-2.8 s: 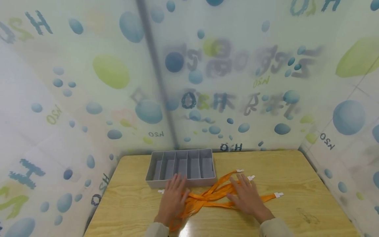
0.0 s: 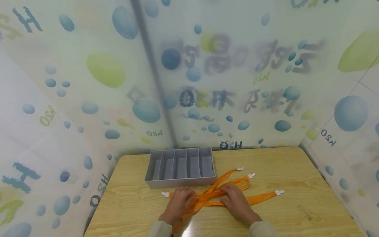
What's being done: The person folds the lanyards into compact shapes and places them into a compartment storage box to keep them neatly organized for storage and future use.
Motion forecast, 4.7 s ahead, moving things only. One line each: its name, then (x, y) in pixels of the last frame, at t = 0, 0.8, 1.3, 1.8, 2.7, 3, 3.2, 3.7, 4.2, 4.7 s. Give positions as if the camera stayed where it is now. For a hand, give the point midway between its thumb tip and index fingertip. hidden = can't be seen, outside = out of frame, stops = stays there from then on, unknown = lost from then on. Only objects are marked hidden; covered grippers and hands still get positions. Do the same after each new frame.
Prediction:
orange lanyard with white clip: (207, 196) (207, 193) (208, 191) (209, 189) stops
left hand: (193, 198) (199, 196) (201, 196) (203, 194) (207, 194) (207, 196) (204, 185) (208, 188) (211, 198) (211, 200)
right hand: (216, 195) (210, 193) (208, 191) (208, 185) (208, 178) (207, 178) stops

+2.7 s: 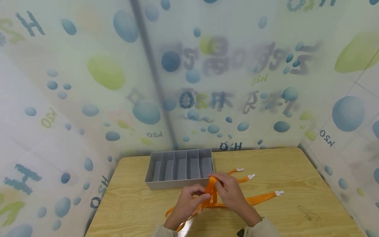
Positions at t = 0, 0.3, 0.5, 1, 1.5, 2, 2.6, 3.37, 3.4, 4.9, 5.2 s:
orange lanyard with white clip: (211, 186) (211, 188) (210, 188) (211, 189) (211, 188) (210, 188) (209, 188) (205, 194) stops
left hand: (207, 195) (207, 196) (204, 185) (208, 188) (211, 198) (211, 200) (208, 199) (199, 186) (199, 185) (200, 181) (203, 182)
right hand: (208, 178) (207, 178) (206, 178) (206, 178) (206, 178) (204, 179) (204, 183) (201, 193) (201, 194) (205, 199) (203, 193)

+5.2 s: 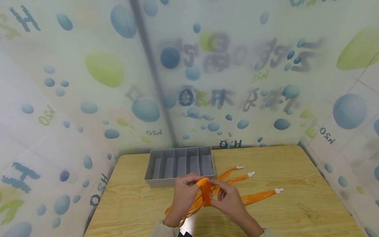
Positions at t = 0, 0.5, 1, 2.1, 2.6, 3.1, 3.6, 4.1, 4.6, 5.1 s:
orange lanyard with white clip: (205, 190) (204, 188) (204, 186) (202, 194) (208, 196) (210, 194) (213, 192) (214, 188) (212, 188) (210, 188)
left hand: (203, 180) (202, 178) (202, 178) (201, 178) (205, 183) (208, 187) (208, 192) (210, 193) (205, 196) (209, 194)
right hand: (202, 191) (202, 190) (200, 189) (198, 206) (202, 202) (205, 197) (207, 194) (208, 190) (206, 191) (207, 194)

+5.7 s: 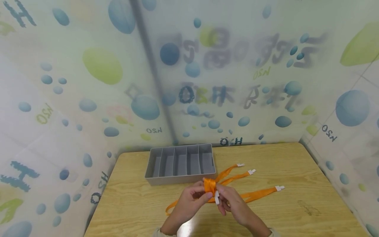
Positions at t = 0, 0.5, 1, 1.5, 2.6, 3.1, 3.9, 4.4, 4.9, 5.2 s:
orange lanyard with white clip: (210, 186) (208, 186) (203, 179) (202, 171) (204, 162) (205, 162) (207, 164) stops
left hand: (211, 193) (210, 191) (204, 183) (202, 175) (202, 167) (202, 166) (202, 165) (201, 166) (203, 176) (205, 181)
right hand: (216, 195) (213, 197) (214, 182) (216, 172) (211, 170) (211, 170) (211, 170) (215, 169) (220, 173) (220, 176)

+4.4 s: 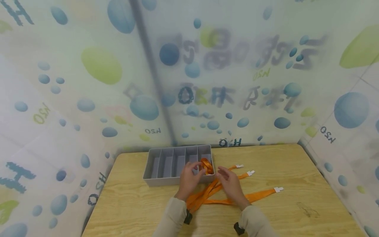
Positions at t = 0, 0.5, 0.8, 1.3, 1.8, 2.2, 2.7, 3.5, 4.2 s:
left hand: (200, 167) (202, 177) (204, 183) (204, 188) (205, 192) (204, 194) (203, 194) (203, 189) (203, 184)
right hand: (214, 170) (219, 174) (219, 177) (218, 179) (216, 181) (215, 183) (214, 184) (210, 187) (208, 189)

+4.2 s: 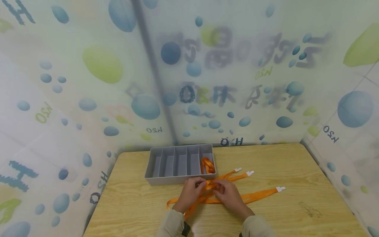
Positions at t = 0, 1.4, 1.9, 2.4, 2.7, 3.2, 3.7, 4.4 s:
left hand: (204, 183) (207, 177) (206, 176) (206, 179) (210, 186) (210, 188) (211, 188) (211, 196)
right hand: (210, 188) (210, 178) (209, 176) (208, 175) (208, 174) (210, 171) (211, 169) (213, 166)

